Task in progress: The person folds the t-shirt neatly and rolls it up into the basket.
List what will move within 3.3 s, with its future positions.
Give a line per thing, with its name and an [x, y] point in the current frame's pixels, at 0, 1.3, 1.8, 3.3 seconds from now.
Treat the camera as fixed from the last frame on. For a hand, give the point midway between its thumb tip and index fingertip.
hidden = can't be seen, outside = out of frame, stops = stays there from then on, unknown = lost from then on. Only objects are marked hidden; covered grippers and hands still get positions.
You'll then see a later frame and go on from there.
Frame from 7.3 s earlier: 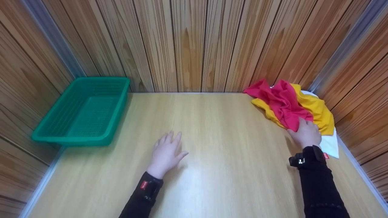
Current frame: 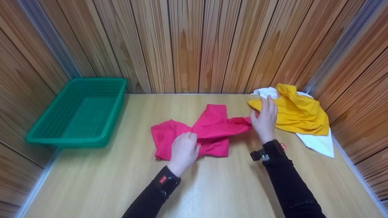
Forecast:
left hand: [200, 144] [194, 139] [191, 136] [213, 144]
right hand: [258, 106] [222, 143] [224, 137] [245, 128]

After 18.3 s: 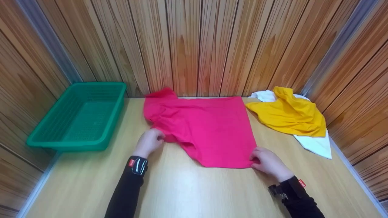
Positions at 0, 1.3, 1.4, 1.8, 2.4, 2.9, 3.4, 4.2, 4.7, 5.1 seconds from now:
pink t-shirt: [202, 128] [203, 128] [203, 128] [201, 131] [199, 132] [199, 133] [199, 132] [198, 133] [198, 134] [197, 136]
left hand: [166, 140] [169, 140] [166, 140] [156, 153] [150, 173] [146, 172] [129, 164] [130, 166] [127, 175] [117, 173]
right hand: [254, 163] [254, 164] [254, 164] [254, 164] [254, 164] [254, 164] [263, 164] [262, 169] stops

